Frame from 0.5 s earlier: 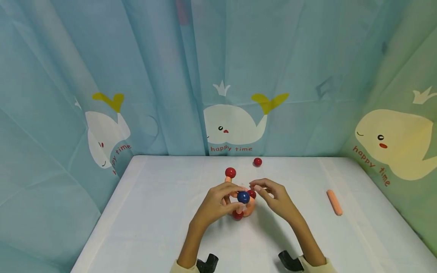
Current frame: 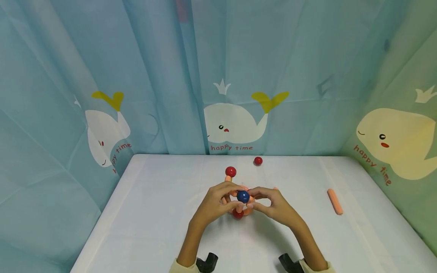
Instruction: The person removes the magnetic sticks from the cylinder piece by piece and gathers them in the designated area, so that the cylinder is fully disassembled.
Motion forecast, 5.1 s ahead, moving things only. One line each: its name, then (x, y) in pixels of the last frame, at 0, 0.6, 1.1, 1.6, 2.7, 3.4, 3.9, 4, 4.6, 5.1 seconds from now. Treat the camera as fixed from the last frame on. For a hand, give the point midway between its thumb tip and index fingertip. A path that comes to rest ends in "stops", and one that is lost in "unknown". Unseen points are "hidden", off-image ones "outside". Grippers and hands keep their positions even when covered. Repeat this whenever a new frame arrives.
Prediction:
curved peach magnetic stick: (251, 200) (256, 199) (257, 199) (258, 199) (260, 198) (280, 196) (288, 196) stops
right hand: (255, 200) (257, 201) (259, 201) (258, 202) (261, 200) (285, 184) (294, 189) (295, 190) (298, 196) (298, 193)

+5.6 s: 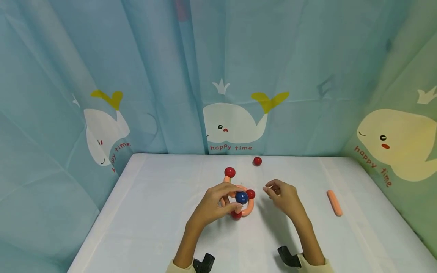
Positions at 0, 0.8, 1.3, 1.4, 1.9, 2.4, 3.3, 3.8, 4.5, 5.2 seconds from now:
curved peach magnetic stick: (226, 183) (226, 184) (232, 193) (232, 193) (234, 195) (233, 194) (230, 194) stops
blue magnetic ball: (241, 197) (241, 198) (251, 197) (251, 196) (251, 197) (249, 195) stops
straight peach magnetic stick: (238, 208) (238, 208) (247, 207) (247, 207) (248, 207) (247, 206) stops
left hand: (252, 200) (249, 198) (248, 198) (248, 198) (251, 198) (249, 197) (247, 196) (244, 200) (245, 200) (229, 186)
right hand: (273, 188) (261, 202) (257, 195) (257, 194) (262, 186) (255, 198) (252, 195) (252, 194) (251, 195) (264, 175)

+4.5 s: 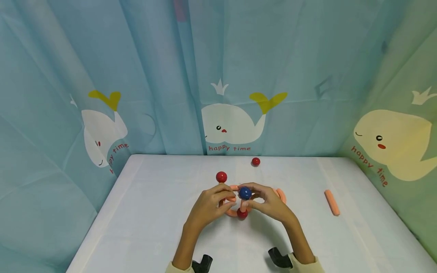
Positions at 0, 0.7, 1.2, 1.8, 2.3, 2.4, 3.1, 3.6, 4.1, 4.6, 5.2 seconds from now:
curved peach magnetic stick: (227, 196) (227, 194) (226, 195) (227, 195) (226, 196) (225, 195) (216, 194) (210, 190) (209, 190) (201, 188) (186, 200)
left hand: (243, 200) (228, 186) (231, 189) (232, 189) (232, 189) (232, 189) (227, 186) (223, 183) (222, 184) (214, 182) (198, 195)
right hand: (249, 195) (262, 176) (239, 174) (230, 178) stops

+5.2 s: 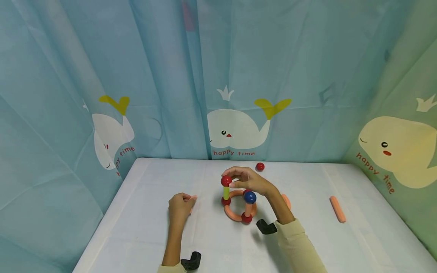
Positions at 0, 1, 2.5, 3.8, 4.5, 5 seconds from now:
red magnetic ball: (226, 180) (226, 181) (227, 180) (235, 169) (270, 164) (269, 166)
left hand: (203, 199) (206, 196) (237, 190) (238, 189) (237, 188) (231, 189)
right hand: (235, 181) (235, 181) (235, 182) (244, 170) (277, 164) (277, 166)

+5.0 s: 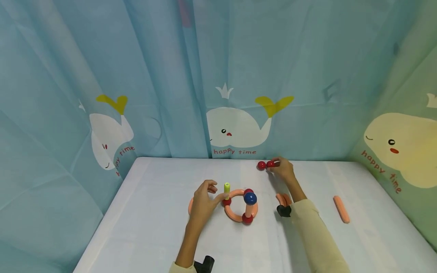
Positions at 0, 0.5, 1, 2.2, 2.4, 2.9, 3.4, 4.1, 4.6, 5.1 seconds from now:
blue magnetic ball: (251, 199) (251, 199) (251, 199) (251, 199) (251, 199) (250, 198) (250, 198) (252, 199) (254, 193) (269, 170)
left hand: (231, 189) (228, 198) (234, 209) (253, 211) (258, 208) (263, 207) (263, 211) stops
right hand: (279, 165) (279, 165) (280, 165) (277, 175) (266, 188) (258, 197) (258, 200) (259, 200) (262, 195) (276, 171)

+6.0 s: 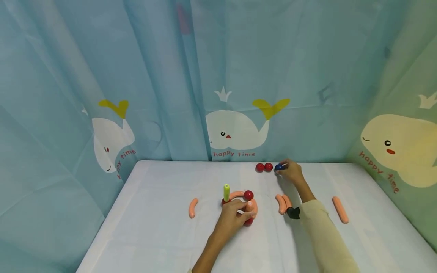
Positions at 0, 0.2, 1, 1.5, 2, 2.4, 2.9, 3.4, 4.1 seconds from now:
straight peach magnetic stick: (249, 209) (249, 210) (249, 211) (249, 210) (249, 210) (249, 210) (253, 207) (258, 207) (260, 207)
right hand: (287, 168) (285, 168) (288, 168) (286, 163) (259, 189) (255, 209) (259, 209) (260, 212) (262, 213)

